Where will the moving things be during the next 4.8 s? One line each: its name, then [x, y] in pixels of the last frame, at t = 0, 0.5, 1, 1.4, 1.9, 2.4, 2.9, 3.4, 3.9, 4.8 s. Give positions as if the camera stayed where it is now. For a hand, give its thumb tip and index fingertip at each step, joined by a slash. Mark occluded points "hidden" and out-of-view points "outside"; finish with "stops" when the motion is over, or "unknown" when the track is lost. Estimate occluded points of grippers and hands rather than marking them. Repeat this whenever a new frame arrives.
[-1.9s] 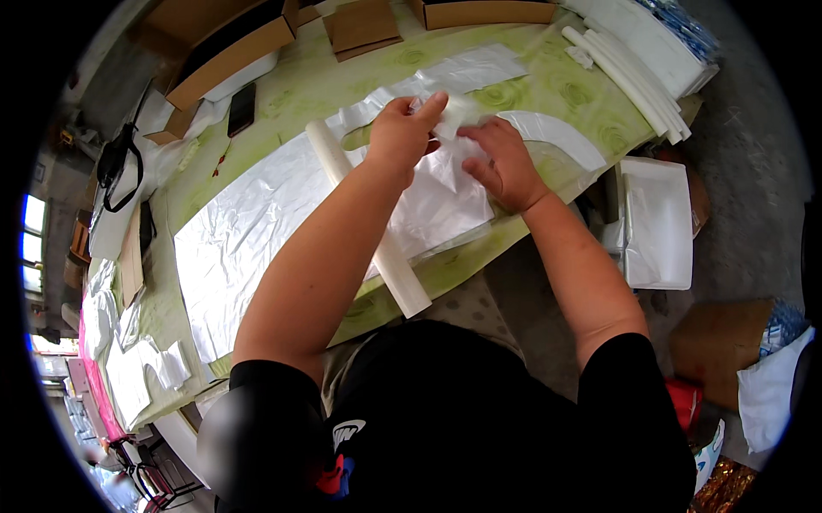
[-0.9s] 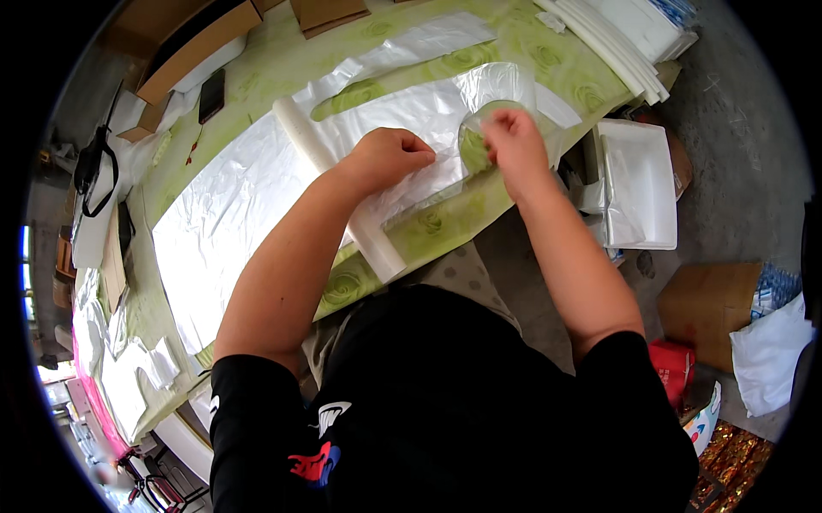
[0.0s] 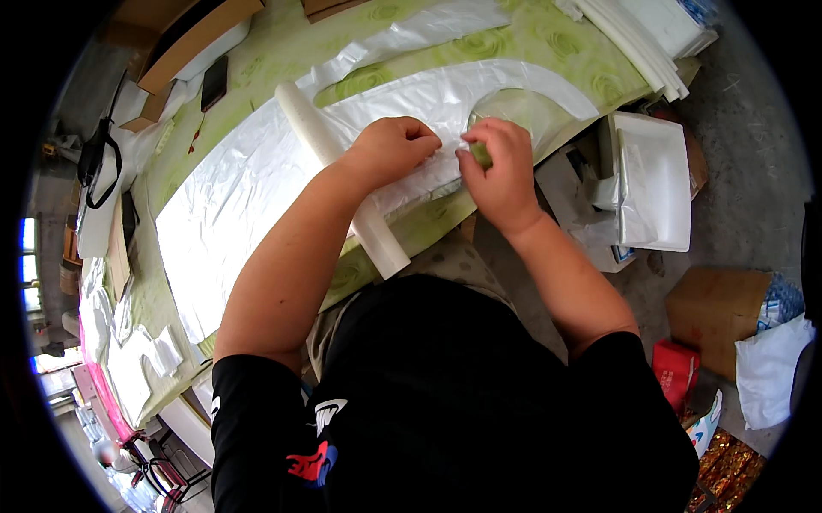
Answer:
cream rolling tube: [337, 173] [337, 173] [337, 173] [337, 173] [337, 173] [327, 187] [314, 195] [262, 227] [262, 227] [241, 245]
thin white plastic apron: [321, 180] [314, 176] [343, 162] [333, 167] [298, 189] [264, 212] [261, 208] [278, 194] [267, 201] [218, 242]
left hand: [437, 147]/[430, 147] [409, 144]/[404, 141] [418, 94]/[397, 73] [362, 59]/[358, 54] [207, 229]/[180, 215] [326, 224]/[306, 177] [312, 197]/[314, 175] [281, 244]/[267, 206] [284, 261]/[259, 214] [220, 229]/[236, 221]
right hand: [456, 156]/[463, 139] [417, 169]/[410, 152] [414, 118]/[396, 81] [445, 102]/[439, 61] [486, 70]/[499, 49] [378, 212]/[361, 182] [344, 220]/[327, 199] [351, 99]/[352, 71] [360, 137]/[353, 102] [266, 296]/[254, 292]

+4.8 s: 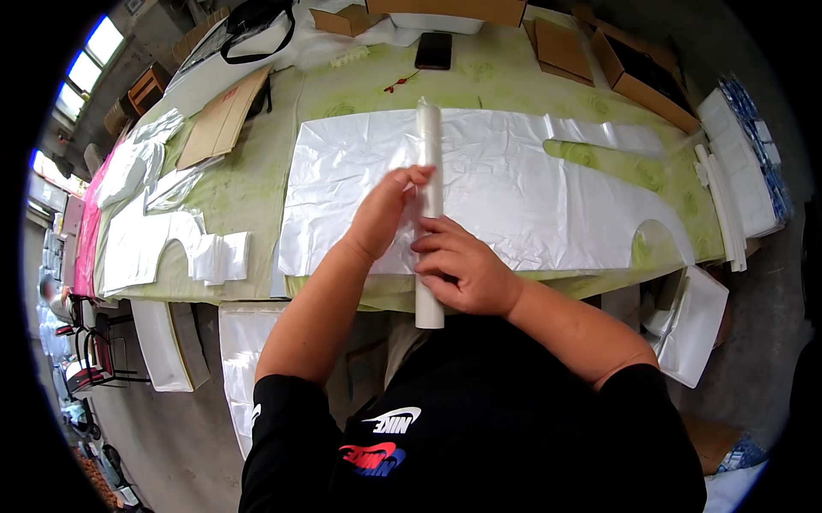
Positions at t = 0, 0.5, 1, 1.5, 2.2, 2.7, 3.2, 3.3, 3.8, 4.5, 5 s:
cream rolling tube: [430, 212] [341, 211] [280, 204] [460, 205] [528, 237] [551, 278] [581, 368] [584, 363] [554, 241] [594, 177] [600, 183]
thin white plastic apron: [405, 192] [340, 198] [282, 195] [458, 185] [512, 214] [500, 216] [503, 213] [509, 212] [531, 221] [524, 228] [525, 237]
left hand: [410, 182]/[426, 186] [354, 195]/[342, 172] [299, 202]/[270, 171] [474, 202]/[421, 149] [465, 135]/[457, 126] [464, 137]/[453, 129] [477, 137]/[461, 118] [492, 129]/[471, 104] [503, 301]/[541, 265] [514, 285]/[542, 260] [527, 266]/[513, 199]
right hand: [429, 273]/[421, 262] [430, 310]/[423, 305] [451, 323]/[440, 314] [473, 299]/[480, 226] [548, 315]/[550, 258] [562, 340]/[573, 274] [609, 427]/[617, 388] [608, 424]/[618, 387] [613, 300]/[615, 259] [597, 250]/[600, 215] [538, 254]/[536, 241]

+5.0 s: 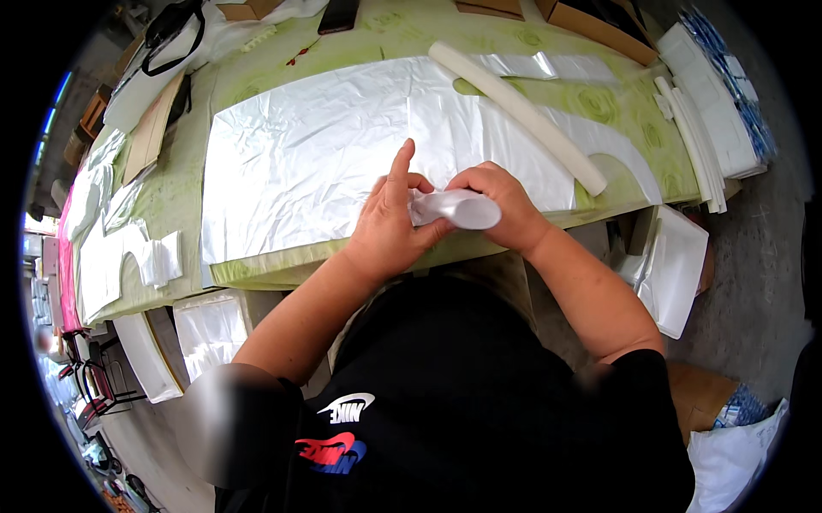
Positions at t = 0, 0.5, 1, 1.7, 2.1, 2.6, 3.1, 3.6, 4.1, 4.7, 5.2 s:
thin white plastic apron: [434, 186] [425, 158] [446, 202] [454, 183] [458, 179] [464, 162] [425, 280] [381, 267] [167, 258] stops
left hand: [442, 218]/[411, 147] [434, 201]/[415, 137] [428, 256]/[449, 197] [426, 190]/[423, 186] [457, 205]/[461, 158] [439, 282]/[447, 253] [412, 244]/[424, 243] [381, 261]/[378, 254] [165, 251]/[166, 240] [183, 256]/[178, 243] [221, 214]/[219, 201]
right hand: [454, 203]/[450, 188] [446, 167]/[454, 174] [462, 247]/[464, 221] [465, 188]/[484, 195] [468, 180]/[479, 176] [472, 177]/[477, 149] [440, 258]/[440, 228] [413, 241]/[411, 222] [404, 246]/[396, 234] [403, 253]/[397, 248] [561, 175]/[559, 137]

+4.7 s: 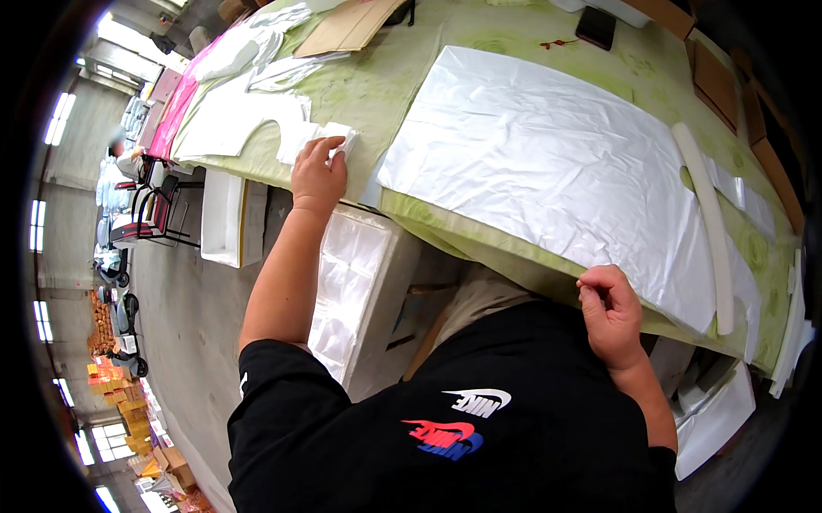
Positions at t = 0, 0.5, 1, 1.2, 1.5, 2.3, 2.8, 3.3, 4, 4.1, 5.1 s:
cream rolling tube: [712, 221] [703, 215] [669, 246] [659, 243] stops
thin white plastic apron: [584, 167] [584, 167] [584, 167] [584, 167] [584, 167] [622, 206] [614, 194] [612, 192] [670, 232] [674, 239] [617, 210]
left hand: [341, 155]/[342, 140] [419, 142]/[423, 129] unknown
right hand: [583, 289]/[584, 283] [709, 296]/[725, 264] [641, 321]/[673, 284] [633, 317]/[664, 278] [658, 315]/[684, 286] [741, 309]/[755, 302] [705, 349]/[719, 338] [689, 297]/[701, 282] [720, 295]/[757, 265] [710, 291]/[747, 258] [663, 327]/[676, 310]

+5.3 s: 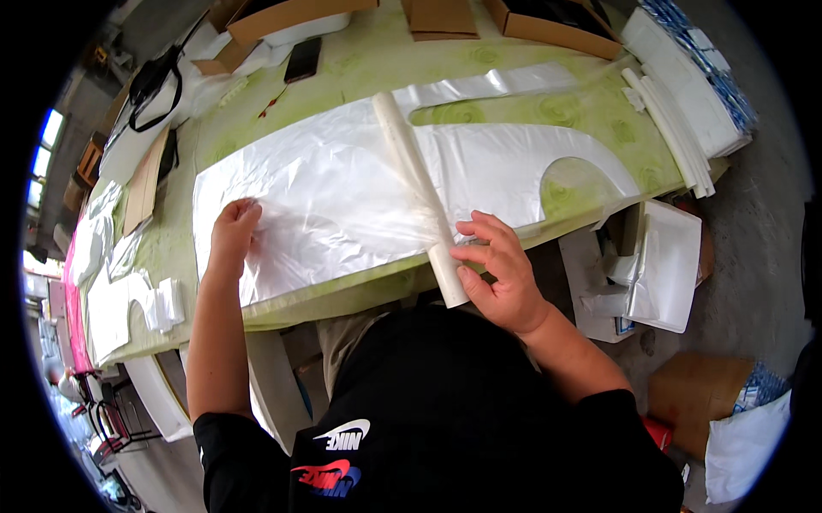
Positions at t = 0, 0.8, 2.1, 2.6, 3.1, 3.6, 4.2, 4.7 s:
cream rolling tube: [420, 195] [413, 190] [367, 212] [345, 217] [336, 219] [308, 227] [236, 248] [201, 257]
thin white plastic apron: [372, 199] [357, 195] [369, 190] [330, 198] [334, 197] [288, 212] [229, 237] [198, 244]
left hand: [257, 206]/[252, 197] [393, 203]/[391, 164] [378, 228]/[373, 182] [332, 238]/[321, 195] [339, 262]/[342, 238] [305, 241]/[313, 224] [239, 255]/[226, 234] [211, 255]/[179, 230]
right hand: [464, 270]/[457, 253] [420, 295]/[405, 271] [530, 97]/[539, 70] [359, 175]/[344, 132] [376, 138]/[385, 104] [312, 288]/[296, 279] [327, 342]/[306, 339] [337, 334]/[320, 332]

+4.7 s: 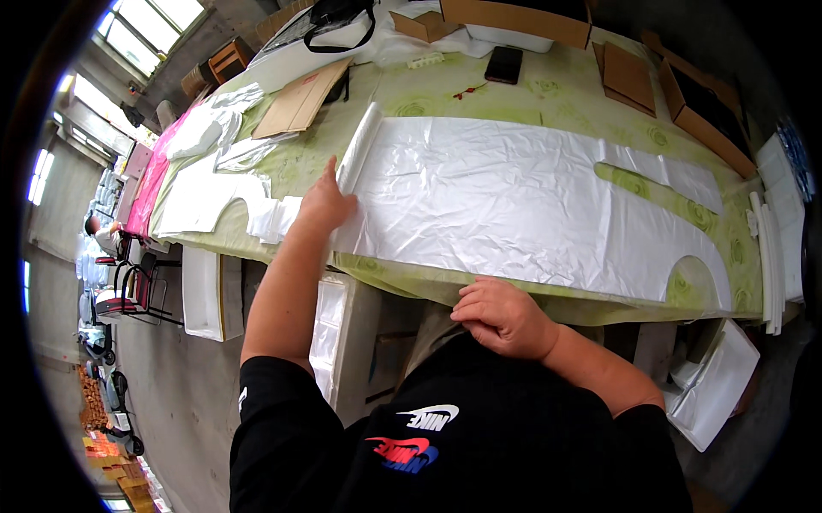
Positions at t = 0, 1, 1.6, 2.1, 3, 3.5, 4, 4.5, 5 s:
cream rolling tube: [339, 192] [538, 239] [555, 260] [595, 389] [579, 187] [596, 185] stops
thin white plastic apron: [344, 180] [528, 213] [535, 224] [536, 232] [533, 235] [537, 237] [539, 216] [534, 221] [532, 270]
left hand: [356, 196]/[331, 158] [515, 144]/[514, 127] [502, 135]/[500, 141] [511, 150]/[502, 140] [509, 292]/[555, 266] [520, 303]/[542, 258] [515, 259]/[508, 198] [537, 269]/[537, 216] [497, 282]/[526, 255]
right hand: [470, 324]/[459, 316] [535, 330]/[544, 270] [559, 354]/[580, 284] [604, 468]/[615, 439] [623, 241]/[633, 214] [553, 289]/[552, 256] [556, 238]/[558, 240] [551, 242]/[556, 230] [559, 298]/[554, 272]

